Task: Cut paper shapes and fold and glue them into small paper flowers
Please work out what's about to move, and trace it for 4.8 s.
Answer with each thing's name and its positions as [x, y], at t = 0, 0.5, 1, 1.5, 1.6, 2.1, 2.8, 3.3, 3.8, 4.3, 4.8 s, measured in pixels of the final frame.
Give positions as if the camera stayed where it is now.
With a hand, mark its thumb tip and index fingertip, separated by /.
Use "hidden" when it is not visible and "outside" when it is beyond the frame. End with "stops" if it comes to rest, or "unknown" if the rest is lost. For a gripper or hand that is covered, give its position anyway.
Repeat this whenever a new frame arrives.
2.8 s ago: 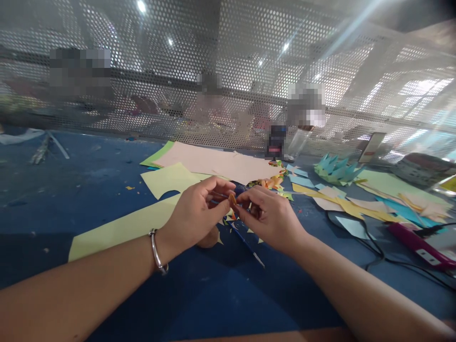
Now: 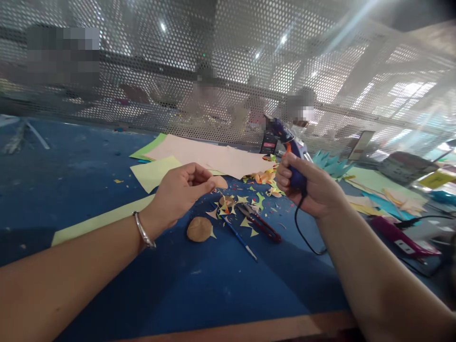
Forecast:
small peach paper petal: [220, 182] [219, 182] [219, 187] [219, 189] [219, 189] [219, 189] [220, 189] [221, 190] [227, 194] [232, 193] [231, 198]
blue hot glue gun: [289, 147] [271, 156] [256, 176] [254, 178] [254, 178] [254, 178] [255, 177] [259, 169] [253, 189] [248, 188] [242, 187]
left hand: [221, 183]/[216, 182] [218, 181]/[213, 178] [218, 183]/[214, 184] [217, 186]/[214, 185] [217, 186]/[214, 185] [217, 187]/[215, 186] [218, 187]/[216, 187] [221, 188]/[219, 191] [225, 189]/[224, 192] [230, 188]/[229, 195] [234, 198]/[233, 200]
right hand: [288, 155]/[289, 166] [268, 177]/[279, 184] [259, 194]/[269, 201] [261, 193]/[279, 202] [261, 193]/[279, 202] [262, 194]/[278, 202] [261, 192]/[277, 202] [258, 187]/[269, 195] [257, 185]/[271, 196] [242, 199]/[241, 206] [238, 205]/[237, 214]

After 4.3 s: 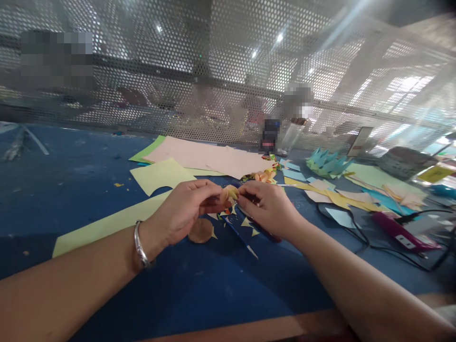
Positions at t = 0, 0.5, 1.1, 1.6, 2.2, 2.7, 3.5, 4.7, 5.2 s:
small peach paper petal: [231, 193] [229, 198] [227, 201] [232, 195] [233, 193] [232, 216] stops
blue hot glue gun: [243, 188] [231, 187] stops
long yellow-green paper strip: [108, 226] [108, 226] [108, 226] [108, 226] [108, 226] [144, 221] [141, 227] [189, 268] [172, 280]
dark red-handled scissors: [266, 232] [266, 232] [266, 232] [266, 232] [266, 232] [266, 232] [266, 232] [250, 215] [249, 184]
left hand: [228, 188]/[228, 196] [233, 198]/[232, 200] [232, 201]/[227, 206] [213, 196]/[221, 180] [225, 199]/[225, 183] [188, 177]/[200, 172] [189, 204]/[168, 197] [235, 196]/[238, 195] [226, 211]/[230, 210]
right hand: [241, 198]/[240, 206] [237, 205]/[236, 213] [234, 204]/[235, 212] [236, 199]/[242, 208] [238, 198]/[245, 208] [239, 218]/[255, 229] [260, 217]/[265, 221] [238, 193]/[241, 202] [243, 184]/[248, 189]

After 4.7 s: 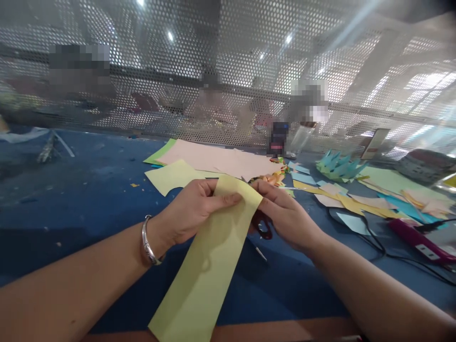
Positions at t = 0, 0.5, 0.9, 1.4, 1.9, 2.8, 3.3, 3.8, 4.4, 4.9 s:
long yellow-green paper strip: [205, 261] [189, 272] [186, 272] [185, 266] stops
dark red-handled scissors: [259, 217] [259, 187] [252, 195] [251, 195] [247, 192] [245, 195] stops
left hand: [245, 198]/[247, 197] [236, 212]/[239, 211] [238, 214]/[239, 212] [237, 200]/[237, 202] [234, 197]/[236, 197] [235, 197]/[238, 200] [235, 197]/[238, 199] [235, 197]/[239, 199] [237, 200]/[240, 205] [237, 200]/[241, 206]
right hand: [247, 195]/[250, 203] [253, 186]/[257, 191] [240, 199]/[247, 209] [250, 190]/[252, 208] [246, 197]/[257, 212] [246, 199]/[259, 213] [246, 198]/[262, 214] stops

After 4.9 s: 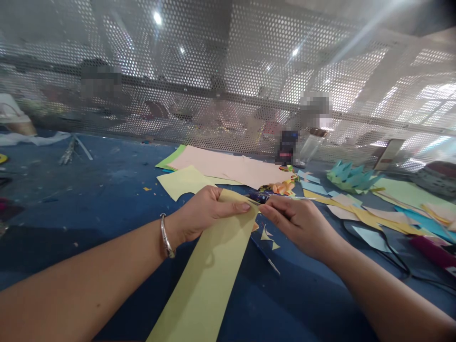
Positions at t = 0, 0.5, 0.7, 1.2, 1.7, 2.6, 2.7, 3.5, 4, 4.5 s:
long yellow-green paper strip: [208, 270] [209, 272] [210, 271] [209, 272] [206, 272] [206, 273] [205, 271] [218, 271] [220, 272] [216, 274]

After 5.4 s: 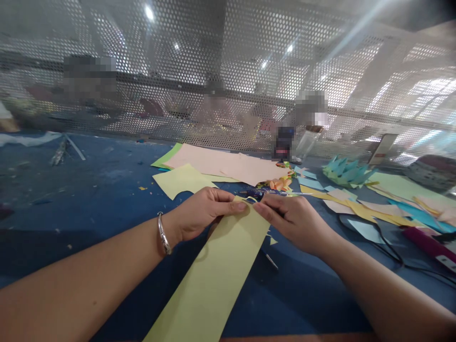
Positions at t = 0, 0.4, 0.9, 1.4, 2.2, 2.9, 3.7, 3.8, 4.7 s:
long yellow-green paper strip: [212, 273] [211, 274] [213, 273] [211, 277] [211, 274] [196, 280] [166, 218] stops
dark red-handled scissors: [258, 203] [258, 204] [257, 205] [255, 206] [255, 205] [254, 206] [258, 203] [256, 203] [271, 205]
left hand: [252, 206]/[247, 216] [252, 208]/[249, 216] [252, 212]/[249, 218] [252, 211]/[249, 220] [254, 213]/[251, 221] [253, 218]/[250, 224] [248, 206]/[250, 177] [254, 215]/[256, 186] [237, 194]/[237, 190]

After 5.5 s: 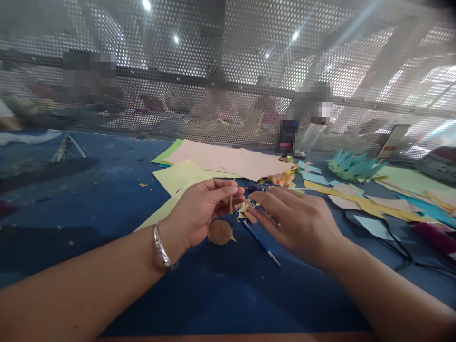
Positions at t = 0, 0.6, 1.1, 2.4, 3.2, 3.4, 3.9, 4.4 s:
thin yellow-green paper sliver: [232, 193] [241, 192] [244, 200] [249, 203] [260, 201] [260, 202] [253, 198] [236, 184]
left hand: [240, 187]/[237, 188] [251, 198]/[243, 196] [255, 202]/[251, 205] [260, 211]/[254, 216] [258, 206]/[258, 221] [256, 208]/[258, 223] [251, 199]/[250, 199] [239, 188]/[239, 184]
right hand: [255, 211]/[250, 201] [248, 212]/[238, 212] [248, 203]/[247, 202] [251, 198]/[259, 196] [261, 203]/[254, 193] [261, 205]/[258, 199] [258, 202]/[258, 203] [252, 216]/[257, 220]

